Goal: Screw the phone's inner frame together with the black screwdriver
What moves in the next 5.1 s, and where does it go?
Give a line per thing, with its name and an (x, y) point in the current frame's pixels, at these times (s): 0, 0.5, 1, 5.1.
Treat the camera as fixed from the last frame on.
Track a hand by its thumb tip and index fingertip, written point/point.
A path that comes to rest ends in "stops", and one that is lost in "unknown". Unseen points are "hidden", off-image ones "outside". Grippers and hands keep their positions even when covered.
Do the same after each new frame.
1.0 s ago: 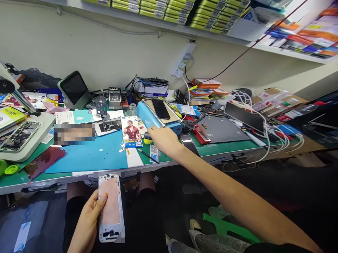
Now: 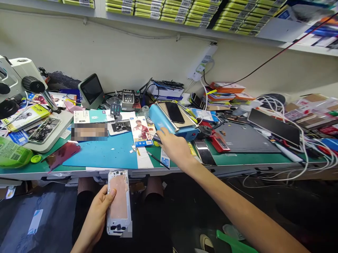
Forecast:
silver phone inner frame with copper sheet: (119, 202) (123, 206) (129, 211) (136, 231)
black electric screwdriver: (157, 138) (164, 195) (176, 240) hidden
left hand: (117, 188)/(120, 183) (120, 194)/(121, 194) (127, 200)/(127, 206) (131, 217)/(133, 227)
right hand: (162, 141)/(159, 136) (160, 180)/(151, 182) (168, 237)/(162, 226) unknown

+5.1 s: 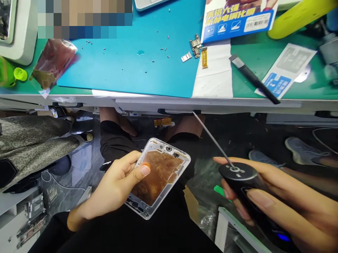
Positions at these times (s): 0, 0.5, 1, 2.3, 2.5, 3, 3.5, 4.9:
silver phone inner frame with copper sheet: (157, 179) (146, 169) (139, 160) (147, 162) (145, 163) (140, 165) (140, 168) (140, 169)
black electric screwdriver: hidden (262, 91) (279, 52) (294, 61) stops
left hand: (151, 164)/(152, 170) (146, 155)/(146, 161) (139, 146)/(141, 149) (145, 151)/(146, 157) (143, 150)/(144, 158) (137, 154)/(140, 158) (136, 158)/(139, 162) (137, 158)/(141, 161)

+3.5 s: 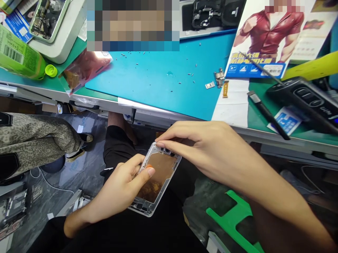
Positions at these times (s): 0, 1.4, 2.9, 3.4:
silver phone inner frame with copper sheet: (155, 179) (154, 180) (147, 184) (149, 185)
left hand: (154, 168)/(153, 173) (153, 168)/(153, 172) (152, 168)/(155, 166) (154, 170)/(154, 173)
right hand: (161, 141)/(157, 146) (163, 143)/(160, 150) (178, 154)/(171, 159) (178, 157)/(176, 165)

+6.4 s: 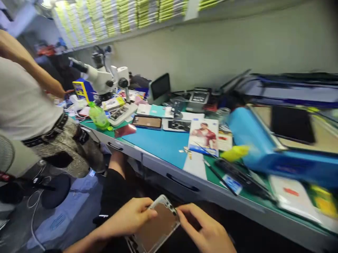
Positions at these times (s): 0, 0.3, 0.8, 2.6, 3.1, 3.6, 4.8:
silver phone inner frame with copper sheet: (155, 226) (157, 224) (163, 212) hidden hidden (148, 223) (154, 212)
left hand: (163, 214)/(162, 219) (164, 206)/(165, 210) (170, 202)/(170, 205) unknown
right hand: (181, 214)/(179, 220) (185, 203)/(180, 207) (189, 197)/(184, 200) unknown

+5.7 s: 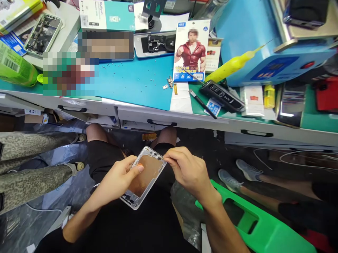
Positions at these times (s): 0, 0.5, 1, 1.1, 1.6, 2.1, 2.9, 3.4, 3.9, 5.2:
silver phone inner frame with copper sheet: (144, 177) (143, 176) (140, 177) (135, 178) (118, 176) (125, 177) (130, 180) (133, 181) (136, 182) (116, 128)
left hand: (145, 165)/(147, 167) (144, 164)/(146, 165) (140, 164)/(142, 167) (137, 163)/(138, 167) (117, 161)/(122, 162) (124, 165)/(128, 165) (129, 170)/(134, 169) (131, 173)/(135, 170) (134, 170)/(137, 174) (119, 112)/(120, 113)
right hand: (167, 156)/(164, 158) (166, 155)/(163, 157) (209, 135)/(200, 133) (180, 136)/(179, 138) (148, 145)/(145, 135) (143, 152)/(142, 158) (148, 158)/(148, 164) (147, 155)/(145, 161) (153, 134)/(153, 142) (206, 101)/(206, 98)

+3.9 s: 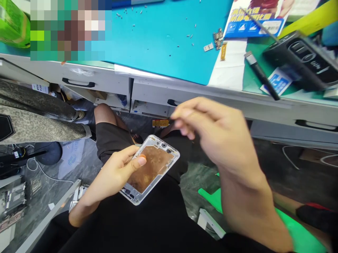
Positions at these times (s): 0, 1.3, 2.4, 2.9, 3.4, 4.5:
silver phone inner frame with copper sheet: (149, 169) (129, 103) (134, 98) (133, 98) hidden (131, 97)
thin black brush with silver ferrule: (262, 76) (266, 62) (205, 14) (205, 18) (230, 46) (249, 26)
left hand: (148, 157)/(151, 160) (136, 78)/(134, 84) (136, 71)/(127, 68) (134, 72)/(128, 68) unknown
right hand: (182, 112)/(181, 124) (273, 65)/(272, 61) (186, 21)/(184, 14) (185, 24)/(180, 19) (189, 61)/(202, 36) (220, 32)/(215, 31)

